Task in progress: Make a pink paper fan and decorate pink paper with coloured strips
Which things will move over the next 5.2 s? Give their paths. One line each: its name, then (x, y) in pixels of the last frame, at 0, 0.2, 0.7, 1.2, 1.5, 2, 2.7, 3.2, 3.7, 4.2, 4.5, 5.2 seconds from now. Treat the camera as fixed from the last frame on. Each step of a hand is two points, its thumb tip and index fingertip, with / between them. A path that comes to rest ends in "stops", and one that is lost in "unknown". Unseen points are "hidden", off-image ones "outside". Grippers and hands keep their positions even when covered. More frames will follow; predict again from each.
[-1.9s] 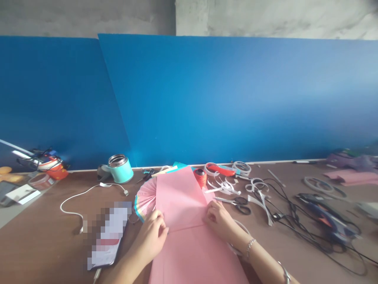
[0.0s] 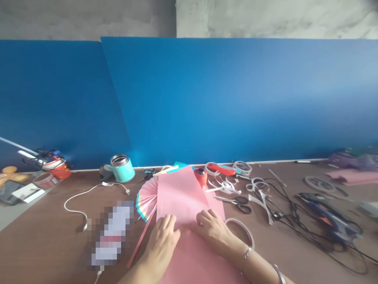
left hand: (170, 234)/(176, 240) (170, 236)/(178, 237) (168, 229)/(171, 233) (167, 225)/(168, 233) (166, 226)/(167, 233) (169, 232)/(185, 225) (153, 241)/(168, 234) (147, 237)/(161, 232) (166, 231)/(169, 239) (170, 229)/(175, 235) (168, 227)/(174, 233) (171, 220)/(171, 227)
right hand: (199, 227)/(189, 227) (201, 226)/(190, 227) (204, 219)/(205, 225) (203, 217)/(208, 224) (202, 218)/(209, 223) (201, 220)/(194, 215) (215, 222)/(205, 226) (219, 225)/(214, 229) (219, 219)/(217, 226) (212, 222)/(208, 225) (216, 225)/(209, 226) (212, 216)/(213, 222)

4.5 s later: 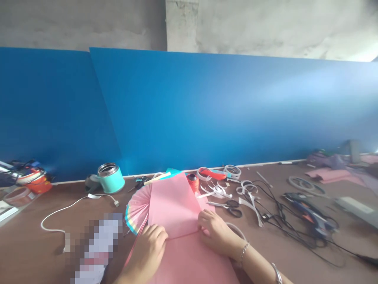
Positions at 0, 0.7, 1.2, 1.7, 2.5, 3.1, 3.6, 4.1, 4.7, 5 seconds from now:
left hand: (159, 239)/(166, 244) (162, 231)/(162, 238) (161, 231)/(160, 239) (164, 234)/(174, 233) (148, 243)/(157, 247) (151, 244)/(162, 242) (154, 240)/(163, 245) (159, 234)/(164, 244) (159, 229)/(161, 238) (159, 228)/(161, 236)
right hand: (209, 231)/(202, 233) (204, 222)/(206, 229) (203, 223)/(206, 227) (201, 225)/(194, 225) (208, 227)/(203, 230) (207, 225)/(208, 233) (204, 225)/(204, 232) (204, 222)/(206, 230) (206, 219)/(209, 226) (206, 219)/(209, 224)

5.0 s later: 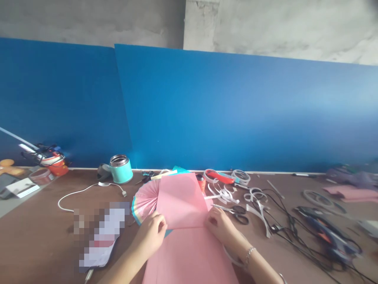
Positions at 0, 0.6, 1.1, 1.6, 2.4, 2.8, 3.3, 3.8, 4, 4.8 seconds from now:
pink paper sheet being pleated: (180, 202) (180, 201) (180, 201) (181, 203) (182, 204) (182, 203) (182, 204) (182, 205) (181, 205) (171, 200)
left hand: (163, 223)/(164, 231) (164, 226)/(170, 233) (164, 231)/(169, 239) (166, 232)/(169, 239) (167, 226)/(172, 230) (172, 231)/(176, 242) (149, 241)/(163, 237) (147, 243)/(161, 237) (140, 243)/(152, 241) (172, 210)/(171, 210)
right hand: (211, 221)/(213, 226) (209, 224)/(206, 228) (205, 226)/(208, 235) (207, 225)/(208, 232) (208, 220)/(210, 223) (200, 229)/(193, 232) (224, 229)/(215, 234) (209, 226)/(207, 232) (209, 226)/(210, 237) (223, 209)/(223, 216)

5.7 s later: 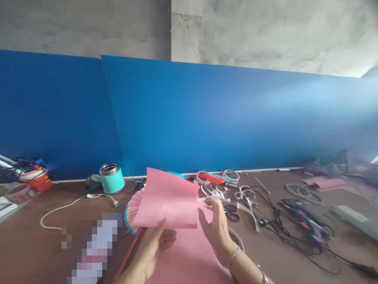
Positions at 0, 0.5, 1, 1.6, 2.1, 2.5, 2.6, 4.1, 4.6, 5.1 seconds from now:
pink paper sheet being pleated: (168, 201) (171, 211) (172, 210) (172, 209) (173, 209) (172, 208) (172, 208) (154, 205) (168, 212) (153, 178)
black-handled scissors: (229, 211) (229, 211) (229, 211) (229, 211) (229, 211) (229, 211) (229, 211) (220, 210) (204, 218) (177, 233)
left hand: (168, 218)/(170, 226) (178, 230)/(180, 249) (158, 240)/(166, 245) (160, 234)/(165, 243) (157, 233)/(163, 237) (167, 237)/(174, 238) (165, 239)/(174, 238) (155, 209)/(156, 207) (155, 220)/(153, 223) (143, 193)/(146, 194)
right hand: (202, 210)/(203, 201) (192, 233)/(192, 239) (195, 233)/(193, 238) (194, 229)/(194, 235) (194, 226)/(195, 229) (188, 237)/(183, 239) (189, 238)/(184, 239) (225, 214)/(218, 213) unknown

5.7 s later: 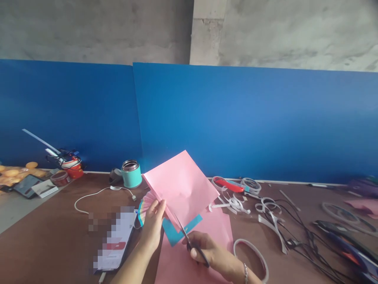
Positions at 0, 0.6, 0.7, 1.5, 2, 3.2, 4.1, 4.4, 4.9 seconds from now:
pink paper sheet being pleated: (181, 189) (174, 186) (177, 188) (159, 192) (172, 197) (180, 216) (184, 217) stops
black-handled scissors: (188, 240) (211, 219) (212, 219) (218, 221) hidden (237, 229) stops
left hand: (167, 200)/(168, 202) (178, 210)/(172, 206) (182, 213)/(176, 209) (174, 207)/(179, 210) (184, 217)/(186, 219) (173, 245)/(178, 255) (164, 248)/(172, 258) (165, 253)/(172, 257) (164, 251)/(168, 260)
right hand: (190, 253)/(183, 247) (200, 218)/(203, 217) (200, 219)/(205, 217) (217, 225)/(219, 218) unknown

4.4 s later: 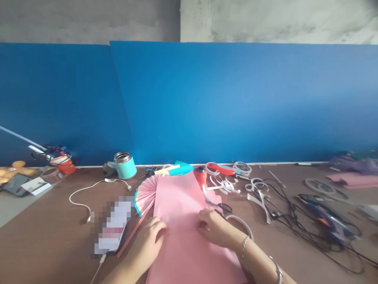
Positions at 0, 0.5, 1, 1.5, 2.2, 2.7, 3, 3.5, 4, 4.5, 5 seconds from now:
left hand: (162, 233)/(168, 236) (160, 231)/(164, 238) (159, 231)/(166, 236) (161, 229)/(166, 237) (162, 231)/(167, 239) (162, 256)/(177, 236) (164, 234)/(171, 239) (162, 227)/(169, 234) (165, 219)/(170, 222) (168, 226)/(172, 235) (163, 217)/(162, 223)
right hand: (206, 228)/(204, 232) (205, 228)/(209, 232) (202, 226)/(200, 228) (200, 223)/(200, 230) (203, 219)/(202, 219) (200, 228)/(200, 236) (201, 227)/(202, 235) (201, 222)/(201, 227) (204, 217)/(205, 222) (202, 228)/(200, 234) (201, 229)/(200, 234)

